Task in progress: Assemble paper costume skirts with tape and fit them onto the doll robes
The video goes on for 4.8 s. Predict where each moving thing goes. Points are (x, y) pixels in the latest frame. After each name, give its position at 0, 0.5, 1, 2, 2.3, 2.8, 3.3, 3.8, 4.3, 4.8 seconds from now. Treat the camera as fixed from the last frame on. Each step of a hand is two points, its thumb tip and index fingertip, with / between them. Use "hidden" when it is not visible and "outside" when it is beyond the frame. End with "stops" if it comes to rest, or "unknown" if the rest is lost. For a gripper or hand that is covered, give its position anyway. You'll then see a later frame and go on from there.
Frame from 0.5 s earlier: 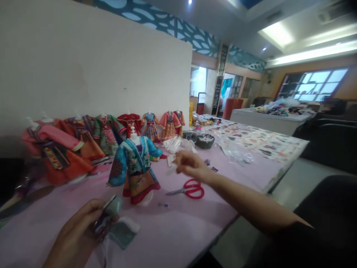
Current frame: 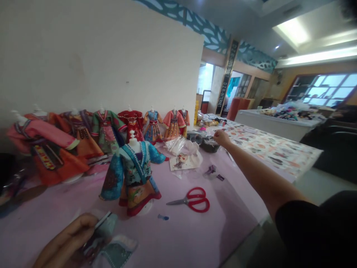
patterned paper skirt with teal panel and floral strips: (106, 247) (107, 247) (108, 255) (141, 265) (144, 250) (138, 250) (146, 250) (145, 254) (146, 250) (146, 244)
right hand: (210, 135)/(213, 135) (209, 134)/(212, 131) (211, 133)/(210, 131) (138, 254)/(132, 223) (153, 233)/(144, 205) (155, 242)/(148, 223) (161, 230)/(158, 223) (160, 217)/(159, 221) (163, 215)/(160, 213) (162, 214)/(160, 215)

